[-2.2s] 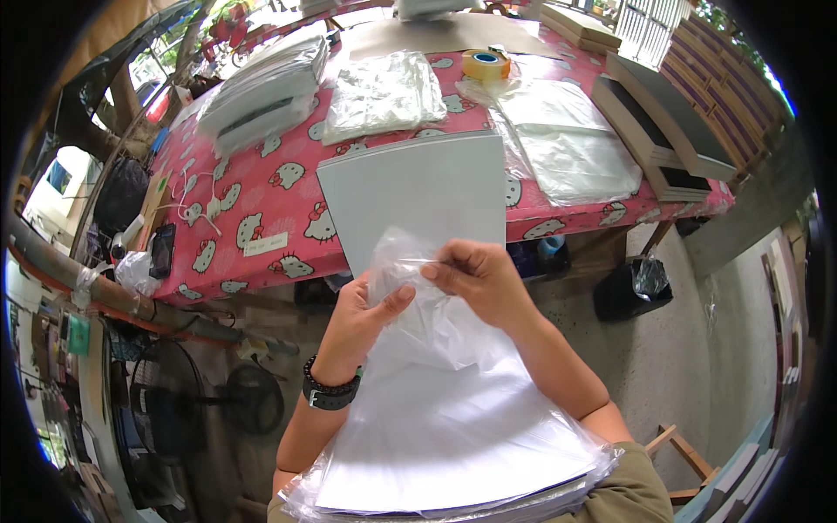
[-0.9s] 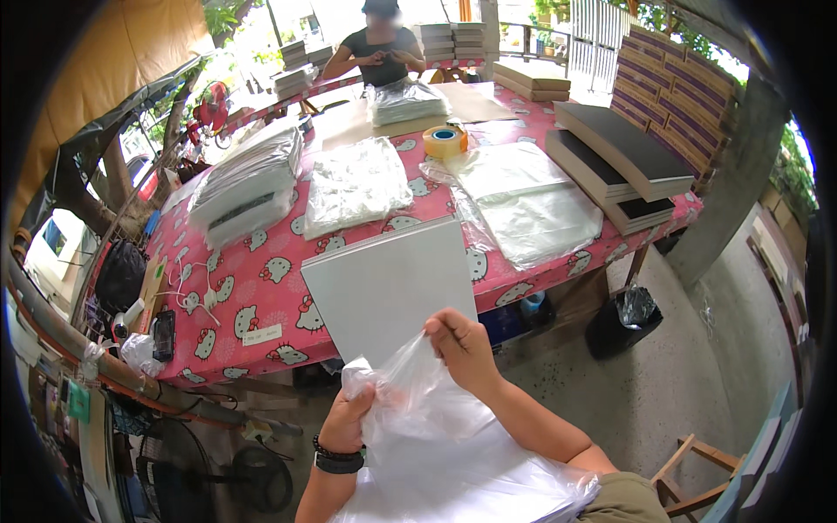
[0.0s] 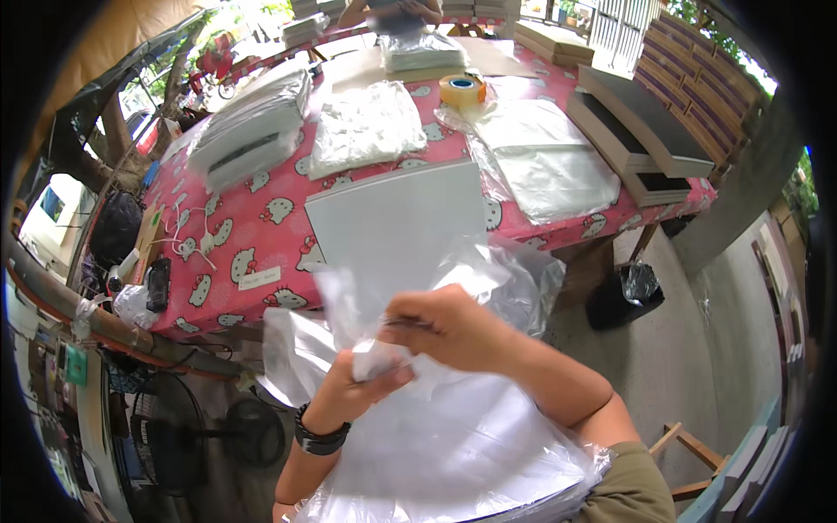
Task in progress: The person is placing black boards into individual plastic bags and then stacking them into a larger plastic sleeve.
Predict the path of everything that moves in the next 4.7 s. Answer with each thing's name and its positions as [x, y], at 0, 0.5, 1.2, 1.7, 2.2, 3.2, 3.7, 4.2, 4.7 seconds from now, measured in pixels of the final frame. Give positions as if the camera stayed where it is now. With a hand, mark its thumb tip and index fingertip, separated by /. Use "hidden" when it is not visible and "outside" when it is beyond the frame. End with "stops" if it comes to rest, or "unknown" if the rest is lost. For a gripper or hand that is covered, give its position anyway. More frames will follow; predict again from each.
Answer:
black-and-white board: [399, 238] [399, 238] [399, 238] [399, 238] [399, 238] [415, 291] [412, 277] [417, 305] [446, 463]
bunch of clear plastic bags: [298, 350] [330, 380] [273, 365] [275, 287] [283, 220] [307, 337] [338, 360] [340, 365] [336, 359]
clear plastic bag: [458, 301] [454, 383] [417, 351] [415, 360] [408, 241] [410, 279] [412, 277] [417, 305] [446, 463]
left hand: [399, 373]/[398, 362] [322, 446]/[347, 430] [282, 360]/[296, 337] [300, 371]/[310, 346] [302, 228]/[290, 207] [290, 298]/[290, 295] [347, 348]/[345, 354] [360, 365]/[353, 360] [356, 383]/[359, 379]
right hand: [389, 333]/[395, 326] [557, 294]/[516, 265] [545, 261]/[522, 268] [500, 350]/[462, 356] [495, 192]/[495, 169] [548, 234]/[536, 231] [503, 311]/[495, 308] [498, 344]/[496, 336] [504, 357]/[495, 349]

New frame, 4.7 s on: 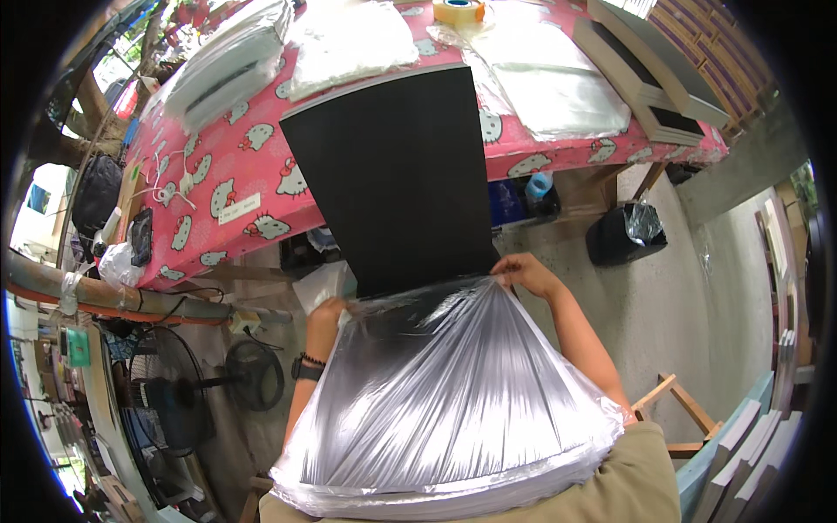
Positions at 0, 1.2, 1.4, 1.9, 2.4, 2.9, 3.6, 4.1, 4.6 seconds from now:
bunch of clear plastic bags: [323, 288] [358, 249] [364, 244] [373, 248] [379, 262] [286, 262] [224, 295] [228, 312] hidden
clear plastic bag: hidden hidden hidden hidden [406, 246] [427, 230] [367, 316] [434, 285] [367, 286]
left hand: [345, 312]/[349, 308] [366, 218]/[378, 178] [376, 225]/[382, 213] [353, 217]/[379, 212] [348, 220]/[378, 224] [281, 237]/[288, 229] [311, 298]/[314, 281] [241, 341]/[268, 295] [269, 334]/[289, 291]
right hand: [503, 284]/[494, 275] [385, 231]/[391, 224] [402, 212]/[408, 216] [399, 214]/[407, 219] [404, 213]/[412, 215] [567, 139]/[555, 149] [449, 352]/[442, 343] [564, 201]/[506, 203] [515, 280]/[494, 279]

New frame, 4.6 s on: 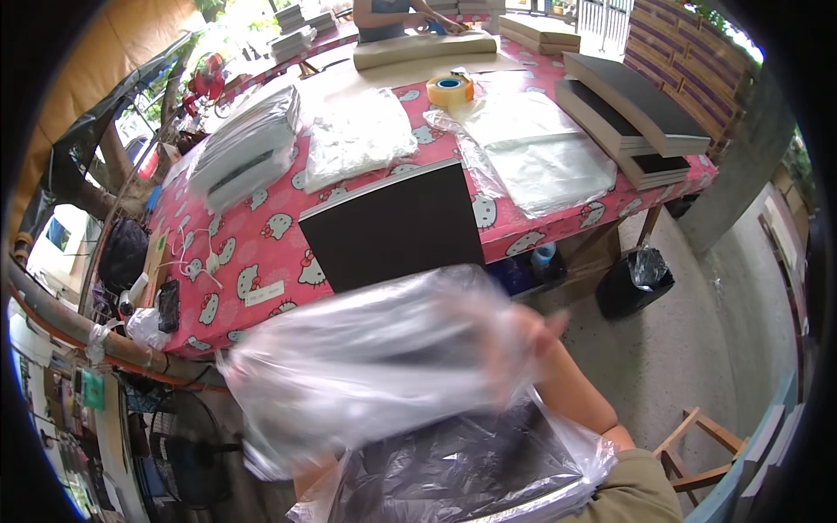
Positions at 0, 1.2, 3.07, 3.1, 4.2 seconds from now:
black-and-white board: [396, 235] [415, 305] [445, 450] stops
bunch of clear plastic bags: hidden [280, 331] [348, 341] [353, 343] [388, 336]
clear plastic bag: [386, 366] [404, 272] [450, 460] stops
left hand: [300, 403]/[318, 368] [287, 303]/[288, 285] [338, 332]/[355, 276] [346, 330]/[361, 276] [389, 319]/[401, 323]
right hand: [512, 355]/[496, 355] [517, 234]/[508, 226] [435, 351]/[435, 341] [428, 341]/[427, 329] [423, 314]/[426, 319]

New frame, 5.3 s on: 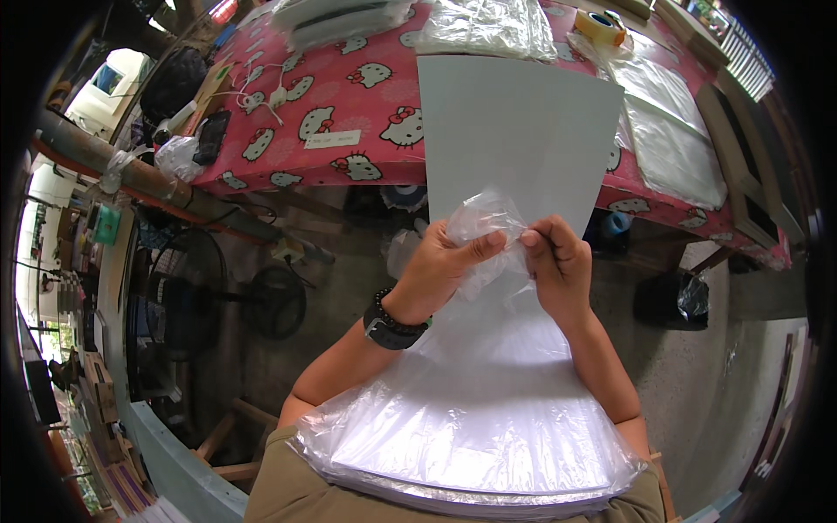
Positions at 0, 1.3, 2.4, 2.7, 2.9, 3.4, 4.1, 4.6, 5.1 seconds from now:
bunch of clear plastic bags: [484, 242] [293, 211] [385, 244] [284, 215] [259, 216] [222, 211] [396, 207] [397, 240] [320, 222]
clear plastic bag: [507, 251] [512, 227] [563, 312] [483, 305] [489, 287] [495, 274] [522, 306] [540, 287] [530, 228]
left hand: [500, 233]/[505, 231] [300, 208]/[302, 194] [358, 200]/[362, 181] [223, 177]/[209, 163] [216, 158]/[208, 151] [248, 115]/[241, 103] [402, 226]/[448, 217] [371, 295]/[405, 283] [328, 232]/[362, 215]
right hand: [523, 233]/[526, 243] [731, 243]/[722, 242] [611, 250]/[606, 244] [547, 301]/[542, 299] [544, 298]/[539, 293] [546, 293]/[539, 287] [670, 254]/[643, 235] [655, 282]/[623, 272] [661, 265]/[637, 250]

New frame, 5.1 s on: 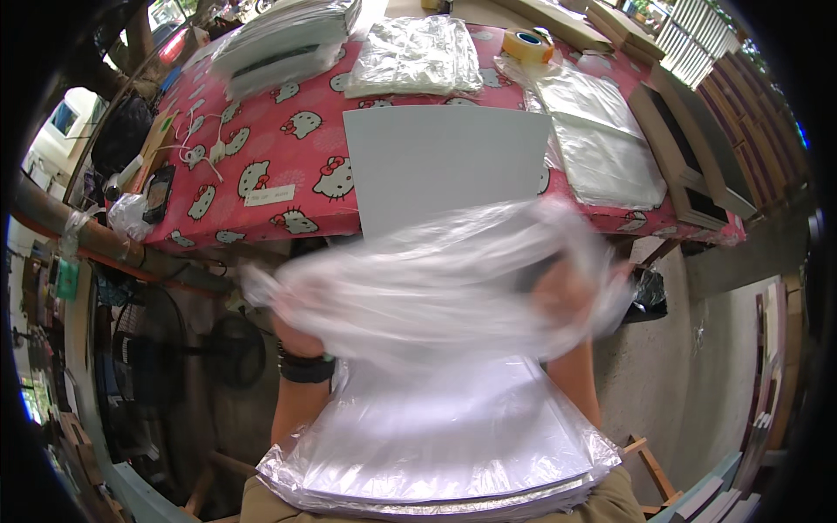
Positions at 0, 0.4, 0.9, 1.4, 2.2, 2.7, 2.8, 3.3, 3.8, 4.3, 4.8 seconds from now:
black-and-white board: [447, 170] [447, 170] [443, 243] [456, 317] [432, 417] stops
bunch of clear plastic bags: [262, 288] [301, 142] [270, 187] [321, 284] [341, 294] [326, 252] [355, 257] [380, 274] [377, 283] [378, 287] [384, 287]
clear plastic bag: [445, 281] [456, 206] [458, 247] [449, 320] [432, 422] stops
clear plastic bag: hidden hidden hidden hidden hidden hidden hidden hidden [431, 269] [430, 281] [435, 293]
left hand: [271, 296]/[299, 276] [320, 170]/[319, 134] [301, 214]/[306, 197] [357, 323]/[358, 322] [308, 282]/[301, 280] [348, 254]/[377, 197] [381, 256]/[404, 208] [411, 262]/[419, 254] [422, 276]/[428, 259] [414, 269]/[413, 278] [431, 283]/[430, 283]
right hand: [592, 280]/[564, 273] [566, 171]/[558, 148] [608, 211]/[599, 216] [551, 311]/[540, 302] [515, 294]/[515, 284] [453, 309]/[452, 298] [444, 289]/[442, 270] [432, 278]/[439, 260] [442, 270]/[448, 264] [444, 269]/[444, 275] [452, 271]/[453, 278]

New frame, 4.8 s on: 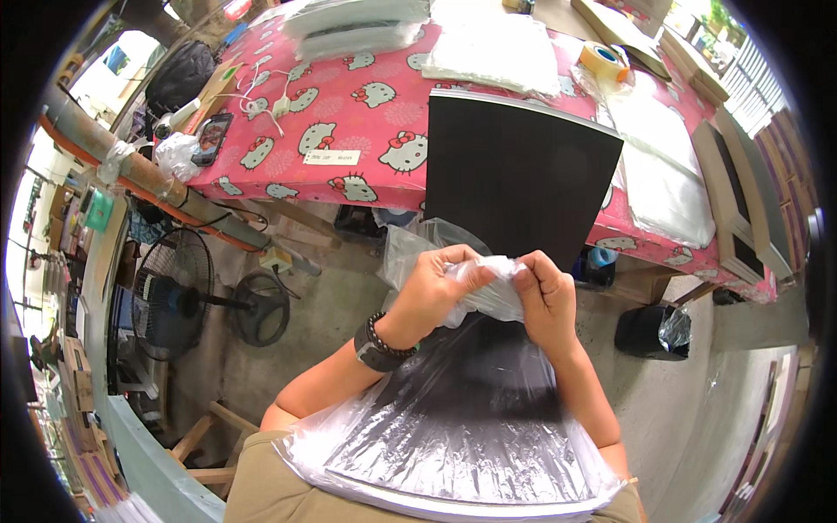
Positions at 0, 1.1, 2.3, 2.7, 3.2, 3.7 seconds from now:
black-and-white board: [515, 183] [515, 183] [515, 183] [515, 183] [515, 183] [516, 206]
bunch of clear plastic bags: [445, 268] [454, 295] [388, 288] [404, 272] [419, 257] [431, 245]
clear plastic bag: [494, 285] [506, 281] [456, 342] [529, 335] [453, 293] [538, 159]
left hand: [494, 274]/[492, 274] [464, 271]/[456, 258] [322, 226]/[379, 194] [327, 288]/[390, 281] [329, 273]/[388, 246] [421, 130]/[428, 91]
right hand: [515, 266]/[514, 274] [554, 282]/[535, 274] [575, 455]/[526, 446] [581, 453]/[542, 441] [579, 401]/[554, 382] [625, 186]/[630, 153]

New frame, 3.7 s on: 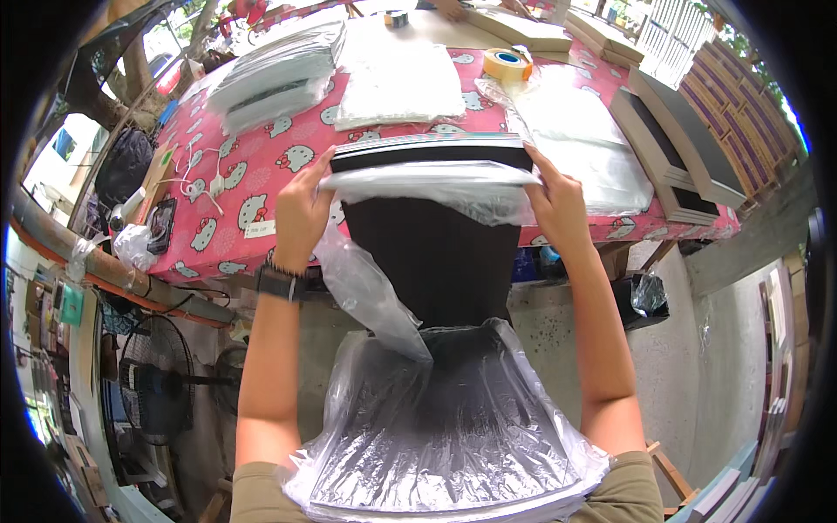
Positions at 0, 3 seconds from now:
black-and-white board: [432, 235] [428, 433]
bunch of clear plastic bags: [366, 290] [335, 291]
clear plastic bag: [432, 190] [428, 438]
left hand: [334, 188]/[332, 151] [250, 259]/[313, 223]
right hand: [535, 183]/[532, 151] [710, 222]/[695, 179]

